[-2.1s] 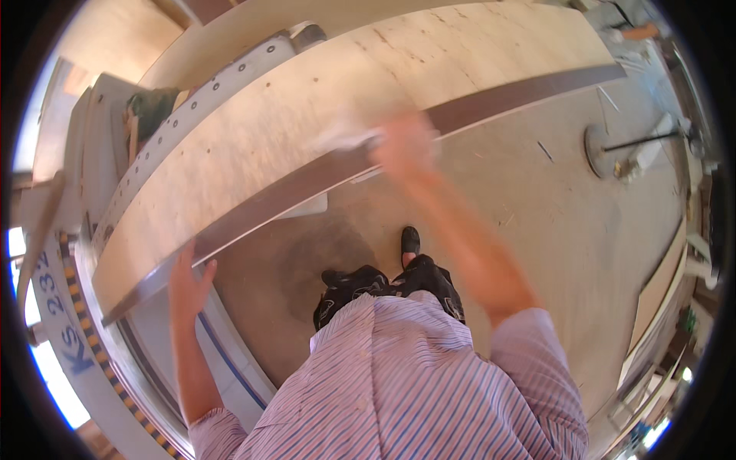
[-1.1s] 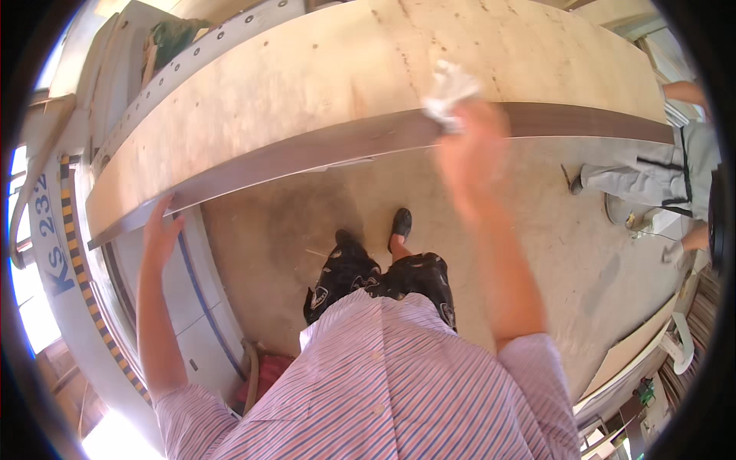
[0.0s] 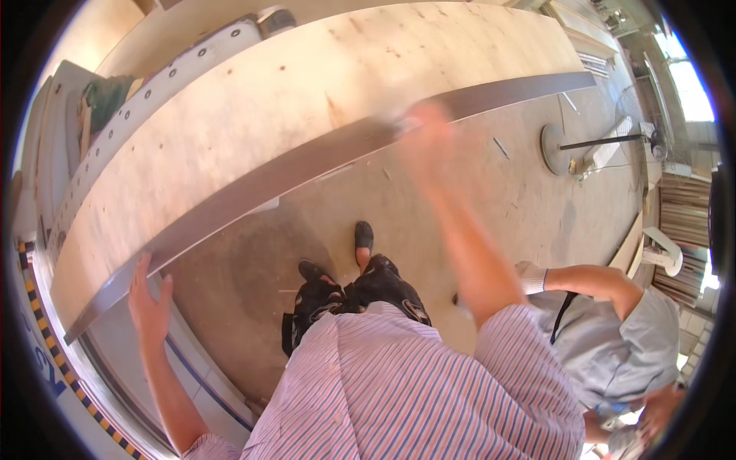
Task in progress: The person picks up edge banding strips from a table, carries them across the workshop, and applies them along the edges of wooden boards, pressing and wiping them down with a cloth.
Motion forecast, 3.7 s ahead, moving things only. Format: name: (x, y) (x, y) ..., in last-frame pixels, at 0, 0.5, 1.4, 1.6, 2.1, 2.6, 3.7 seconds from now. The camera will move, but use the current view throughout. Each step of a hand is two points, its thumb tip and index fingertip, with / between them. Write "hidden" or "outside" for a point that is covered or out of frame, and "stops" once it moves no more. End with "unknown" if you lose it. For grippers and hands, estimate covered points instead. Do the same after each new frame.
crumpled white cloth: (400, 117) (335, 145) (419, 89) (256, 175) (232, 185) (177, 217) (108, 281)
left hand: (164, 279)/(147, 254) (159, 278)/(142, 258) (173, 271)/(150, 252) (173, 269)/(151, 255) (177, 272)/(151, 258) (172, 285)/(149, 265) (188, 346)/(174, 338)
right hand: (414, 125)/(410, 114) (372, 136)/(364, 130) (402, 116)/(406, 96) (256, 217)/(247, 186) (247, 228)/(230, 188) (198, 256)/(172, 224) (106, 271)/(105, 274)

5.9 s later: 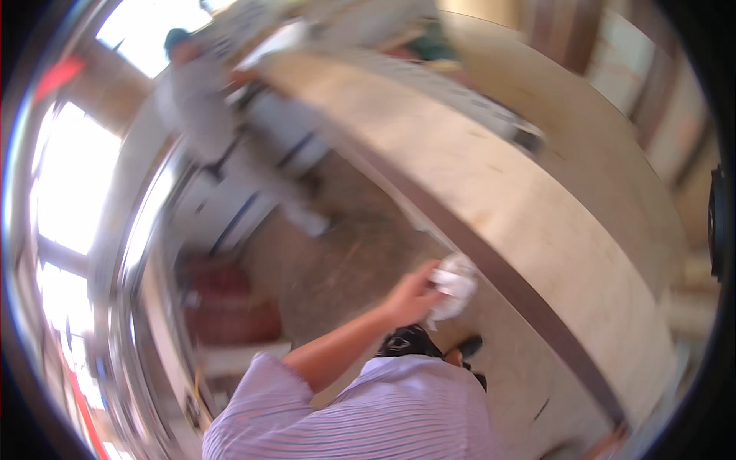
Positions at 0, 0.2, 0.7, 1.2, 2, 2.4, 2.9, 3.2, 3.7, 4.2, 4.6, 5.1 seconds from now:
crumpled white cloth: (454, 285) (405, 285) (328, 197) (339, 149) (297, 126) (300, 119) (300, 119) (325, 133) (381, 175) (346, 148) (334, 132) (338, 136)
left hand: (446, 289)/(450, 269) (401, 288)/(399, 269) (326, 204)/(319, 186) (337, 139)/(337, 135) (302, 122)/(304, 119) (303, 122)/(307, 113) (299, 123)/(305, 118) (315, 141)/(324, 132) (367, 182)/(379, 174) (342, 153)/(353, 146) stops
right hand: (626, 430)/(628, 424) (649, 371)/(656, 370) (445, 221)/(449, 202) (422, 200)/(429, 187) (441, 198)/(463, 191) (443, 197)/(466, 190) (444, 198)/(465, 187) (438, 196)/(459, 183) (428, 190)/(447, 175) stops

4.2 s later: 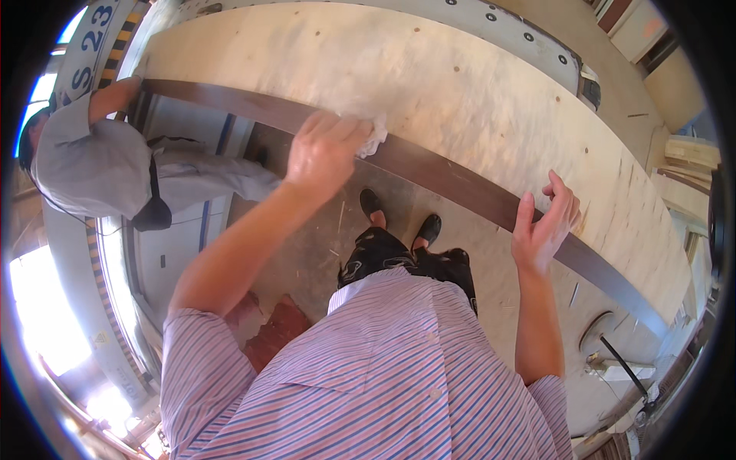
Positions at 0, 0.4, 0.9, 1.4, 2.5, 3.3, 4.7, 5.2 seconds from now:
crumpled white cloth: (370, 136) (330, 109) (342, 115) (426, 142) (470, 192) (566, 241) (648, 314) (657, 341)
left hand: (365, 145)/(383, 131) (348, 138)/(363, 124) (349, 141)/(367, 125) (434, 171)/(443, 165) (429, 236)/(456, 218) (370, 183)/(381, 144) (553, 291)/(575, 266) (552, 279)/(569, 250)
right hand: (527, 192)/(552, 170) (526, 188)/(551, 169) (529, 191)/(554, 171) (545, 197)/(562, 176) (489, 193)/(492, 179) (528, 203)/(528, 207) (641, 289)/(637, 289) (664, 318)/(660, 317)

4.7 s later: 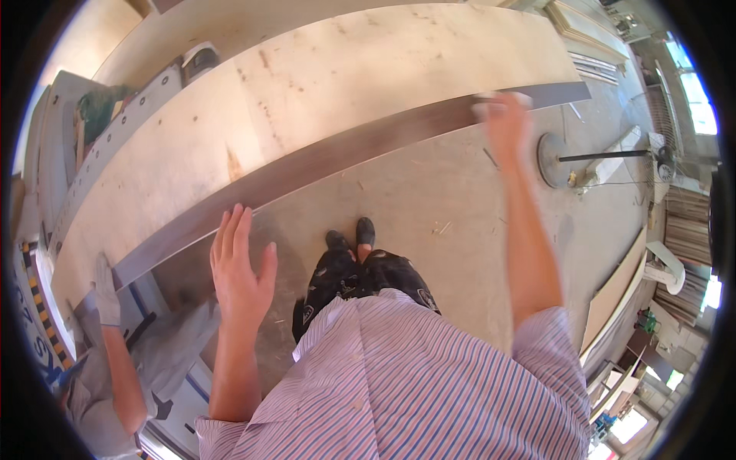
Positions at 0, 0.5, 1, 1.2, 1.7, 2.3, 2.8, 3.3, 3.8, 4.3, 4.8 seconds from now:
crumpled white cloth: (497, 105) (581, 109) (616, 96) (558, 82) (310, 140) (383, 256) (442, 219) (449, 242) (515, 328) (471, 382) (441, 419)
left hand: (264, 243)/(247, 208) (270, 230)/(242, 200) (356, 179)/(319, 163) (361, 183)/(322, 169) (380, 300)/(360, 303) (399, 307)/(392, 302) (450, 242)/(414, 225) (451, 258)/(435, 257) (515, 336)/(509, 333) (471, 386)/(467, 386) (441, 419)/(435, 421)
right hand: (447, 98)/(443, 103) (559, 83)/(556, 87) (625, 89)/(624, 91) (566, 76)/(566, 75) (307, 164)/(304, 160) (375, 243)/(369, 244) (426, 203)/(416, 202) (431, 201)/(431, 225) (488, 289)/(489, 288) (458, 373)/(456, 370) (435, 420)/(430, 418)

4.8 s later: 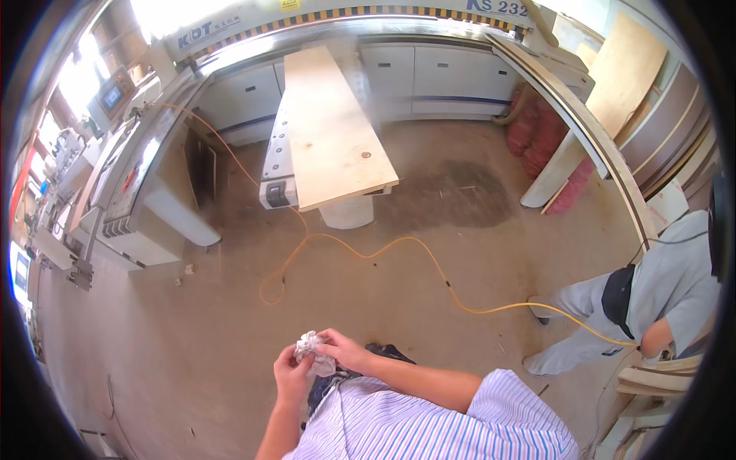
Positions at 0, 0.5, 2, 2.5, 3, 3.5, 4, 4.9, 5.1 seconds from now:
crumpled white cloth: (313, 352) (427, 353) (567, 102) (515, 66) (503, 52) (495, 49) (487, 42) (488, 42) (482, 40)
left hand: (318, 350)/(312, 340) (419, 359)/(437, 337) (430, 119)/(429, 126) (445, 57)/(445, 61) (482, 35)/(484, 36) (484, 39)/(486, 37) (478, 37)/(481, 33) stops
right hand: (321, 340)/(318, 333) (426, 352)/(429, 344) (566, 101)/(570, 99) (517, 66)/(517, 66) (504, 53)/(504, 51) (497, 49)/(497, 48) (489, 43)/(489, 41) stops

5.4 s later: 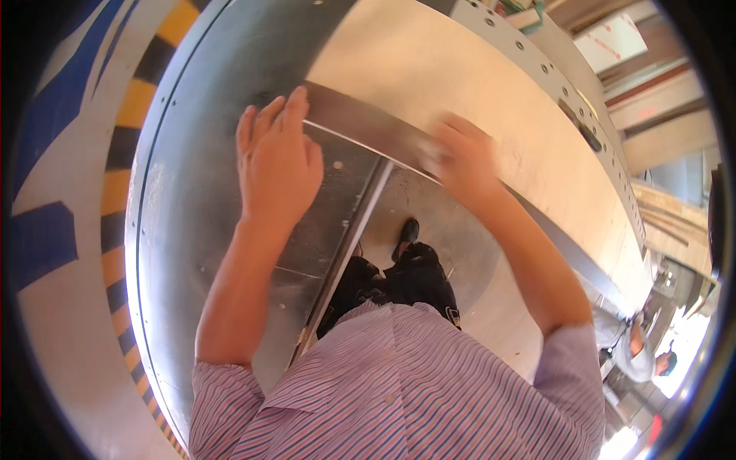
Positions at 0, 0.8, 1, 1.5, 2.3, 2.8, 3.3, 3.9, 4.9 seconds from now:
crumpled white cloth: (430, 153) (524, 209) (572, 249) (566, 227) (572, 252) (579, 252) (582, 248) (433, 138) (311, 93)
left hand: (304, 135)/(308, 87) (287, 125)/(287, 89) (295, 110)/(297, 75) (263, 95)/(260, 71) (262, 93)/(262, 63) (282, 103)/(274, 67) (315, 117)/(295, 84) (284, 116)/(231, 86) (243, 137)/(225, 102)
right hand: (419, 147)/(427, 146) (538, 210)/(534, 205) (573, 244)/(570, 240) (574, 233)/(574, 227) (564, 257)/(568, 253) (576, 256)/(580, 251) (585, 248)/(591, 243) (444, 140)/(440, 131) (313, 90)/(315, 84)

